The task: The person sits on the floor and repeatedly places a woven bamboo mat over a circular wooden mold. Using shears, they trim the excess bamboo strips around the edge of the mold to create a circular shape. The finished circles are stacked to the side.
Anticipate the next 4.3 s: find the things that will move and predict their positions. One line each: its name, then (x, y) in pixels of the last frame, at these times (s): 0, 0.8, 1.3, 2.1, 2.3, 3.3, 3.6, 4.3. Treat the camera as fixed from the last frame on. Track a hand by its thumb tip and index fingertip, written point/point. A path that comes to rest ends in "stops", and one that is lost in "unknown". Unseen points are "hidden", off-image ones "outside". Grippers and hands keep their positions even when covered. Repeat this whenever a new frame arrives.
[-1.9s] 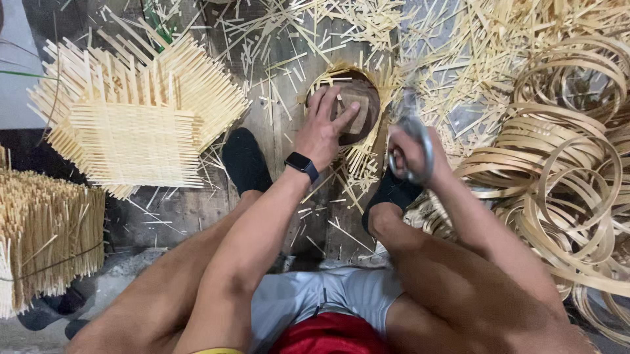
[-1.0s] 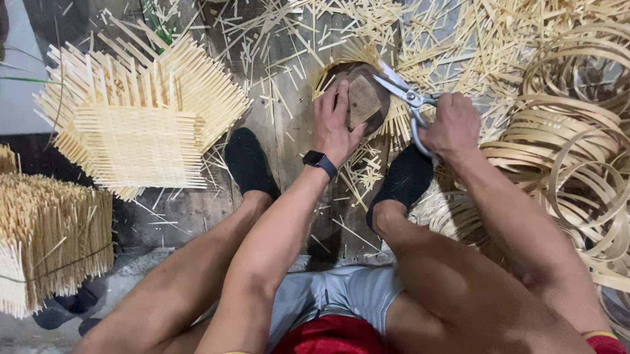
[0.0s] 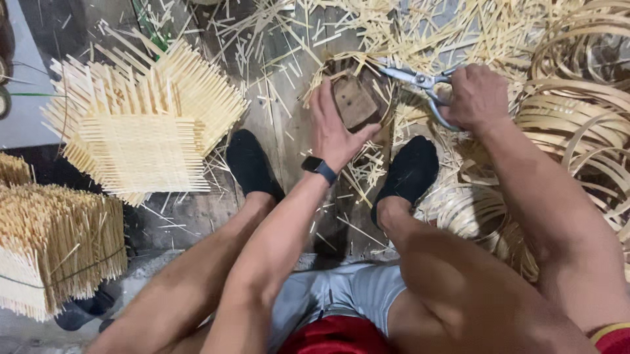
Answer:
metal shears: (423, 83) (422, 81) (420, 85) (413, 83) (409, 82) (475, 52) stops
round wooden mold: (354, 98) (355, 100) (357, 103) (353, 100) (356, 101) (372, 110) (368, 109) (376, 112)
round rimmed bamboo tray: (355, 96) (353, 99) (354, 102) (351, 100) (354, 101) (373, 104) (368, 104) (376, 113)
left hand: (372, 127)/(323, 76) (366, 119)/(338, 76) (356, 131)/(361, 79) (376, 123)/(350, 72) (375, 134)/(368, 79) (370, 72)/(365, 64) (364, 68)/(360, 62) (338, 119)/(339, 118)
right hand: (439, 96)/(463, 88) (439, 95)/(461, 79) (433, 93)/(456, 80) (427, 96)/(455, 82) (426, 98)/(449, 83) (406, 104)/(410, 97) (397, 94)/(405, 93) (406, 120)/(401, 121)

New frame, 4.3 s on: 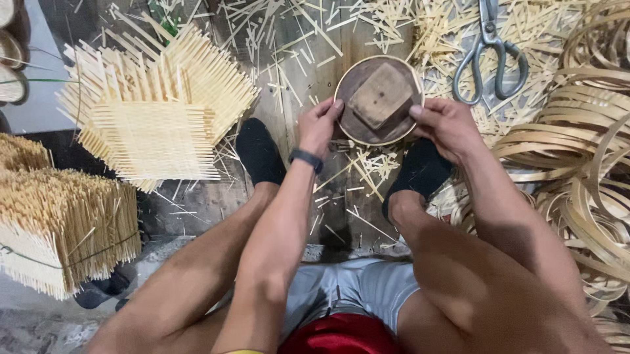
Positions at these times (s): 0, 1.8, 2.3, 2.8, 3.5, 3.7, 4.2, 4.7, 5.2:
round wooden mold: (379, 99) (431, 93) (416, 92) (382, 96) (345, 81) (346, 81) (346, 81) hidden hidden
woven bamboo mat: (157, 138) (157, 138) (157, 138) (157, 138) (157, 138) (144, 128) (170, 92) (355, 81) (353, 85)
left hand: (339, 107)/(341, 106) outside unknown
right hand: (411, 108)/(405, 109) (453, 98)/(440, 90) (443, 100)/(425, 88) (418, 104)/(390, 87) (395, 91)/(391, 99) (403, 92)/(398, 99) (421, 75)/(404, 79) (393, 92)/(396, 76) (401, 96)/(410, 84)

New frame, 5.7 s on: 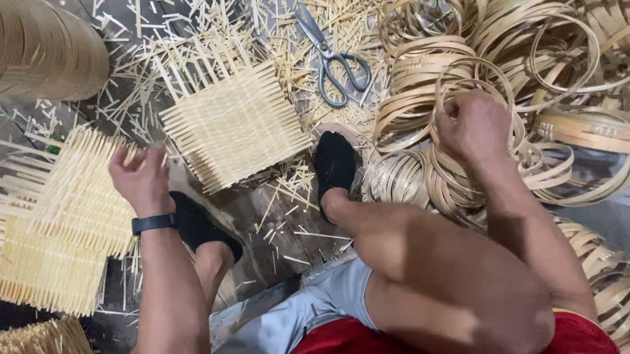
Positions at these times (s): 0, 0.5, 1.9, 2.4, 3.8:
thin bamboo ring: (474, 106) (289, 126) (216, 164) (213, 137) (230, 133)
left hand: (162, 146)/(126, 146) (214, 97)/(243, 87) (131, 138)/(152, 158) (152, 141)/(159, 141) (194, 147)/(186, 143)
right hand: (437, 114)/(449, 110) (369, 191)/(351, 161) (234, 89)/(245, 124) (253, 113)/(254, 105) (262, 114)/(264, 109)

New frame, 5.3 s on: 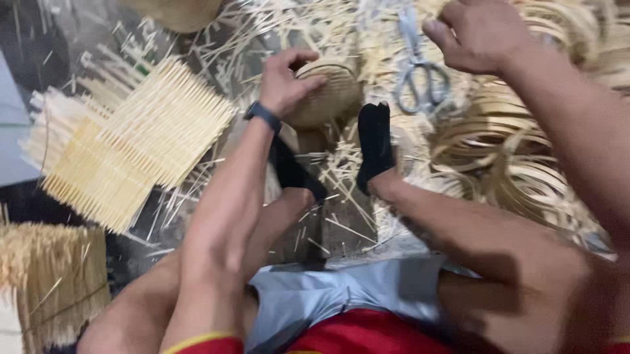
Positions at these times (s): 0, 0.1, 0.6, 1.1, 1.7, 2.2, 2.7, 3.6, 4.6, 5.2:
metal shears: (415, 64) (415, 64) (409, 59) (406, 108) (371, 87) (370, 87) (365, 88) (361, 87) (374, 89) (416, 53)
round wooden mold: hidden hidden (312, 105) (318, 103) (313, 100) (316, 109) (311, 109) (312, 108) (308, 109) (324, 114)
woven bamboo mat: (325, 90) (343, 70) (333, 101) (324, 98) (304, 94) (305, 103) (301, 105) (305, 104) (303, 107) (322, 110)
thin bamboo ring: (325, 90) (337, 71) (313, 103) (318, 103) (311, 98) (313, 106) (308, 108) (312, 108) (308, 109) (324, 114)
left hand: (321, 82)/(312, 64) (321, 97)/(316, 83) (320, 120)/(293, 83) (334, 123)/(312, 65) (331, 123)/(299, 85) (320, 134)/(310, 87) (336, 115)/(285, 89) (331, 122)/(280, 92) (334, 138)/(319, 90) (325, 111)/(291, 90)
right hand: (427, 32)/(438, 38) (449, 68)/(461, 65) (404, 100)/(426, 80) (387, 121)/(406, 124) (387, 100)/(402, 86) (384, 105)/(402, 84) (377, 106)/(399, 81) (378, 108)/(398, 87) (383, 106)/(403, 88) (401, 84)/(433, 66)

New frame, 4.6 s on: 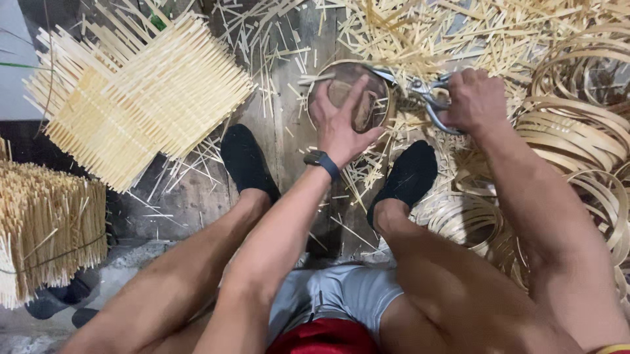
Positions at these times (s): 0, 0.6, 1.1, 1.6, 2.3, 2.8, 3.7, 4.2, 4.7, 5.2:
metal shears: (423, 88) (480, 57) (489, 60) stops
round wooden mold: (351, 98) (366, 106) (367, 115) (365, 115) (369, 101) (387, 111) (439, 123) (444, 123) (436, 123) (429, 121)
woven bamboo mat: (351, 98) (366, 106) (367, 112) (365, 115) (370, 101) (389, 94) (364, 85) outside outside outside
thin bamboo ring: (351, 98) (366, 106) (367, 112) (365, 115) (370, 101) (389, 94) (364, 85) outside outside outside
left hand: (371, 134)/(367, 80) (369, 103)/(337, 74) (363, 74)/(358, 72) (334, 118)/(333, 119) (352, 135)/(351, 130) (377, 85)/(372, 81) (329, 129)/(352, 112) outside outside outside
right hand: (430, 108)/(456, 94) (455, 88)/(495, 75) (399, 102)/(401, 105) (399, 126)/(397, 125) (398, 123)/(398, 128) (386, 116)/(407, 104) (456, 125)/(456, 108) (470, 130)/(471, 125) (461, 125)/(457, 117) (453, 126)/(449, 111)

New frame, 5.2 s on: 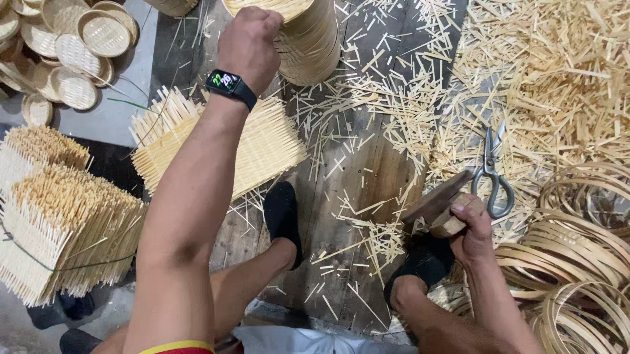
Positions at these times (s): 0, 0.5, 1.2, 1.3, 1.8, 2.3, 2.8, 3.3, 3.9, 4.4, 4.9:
round wooden mold: (439, 201) (391, 184) (387, 173) (389, 172) hidden hidden hidden hidden hidden hidden hidden
woven bamboo mat: (254, 146) (254, 146) (244, 124) (246, 116) (391, 173) (392, 170) (405, 175) stops
thin bamboo ring: hidden hidden hidden hidden hidden hidden hidden hidden outside outside (431, 277)
left hand: (262, 36)/(279, 22) (366, 169)/(366, 174) (258, 149)/(258, 142) (259, 136)/(262, 138) (379, 218)/(391, 203) (351, 174)/(346, 167) (336, 163)/(322, 147) (316, 143)/(306, 133) (494, 227)/(503, 213) (574, 246)/(590, 230) (413, 151)/(392, 206)
right hand: (459, 208)/(455, 197) (426, 176)/(405, 176) (428, 181)/(421, 188) (437, 177)/(430, 181) (427, 181)/(424, 170) (417, 182)/(423, 171) (581, 209)/(610, 202) outside outside outside (414, 217)/(419, 203)

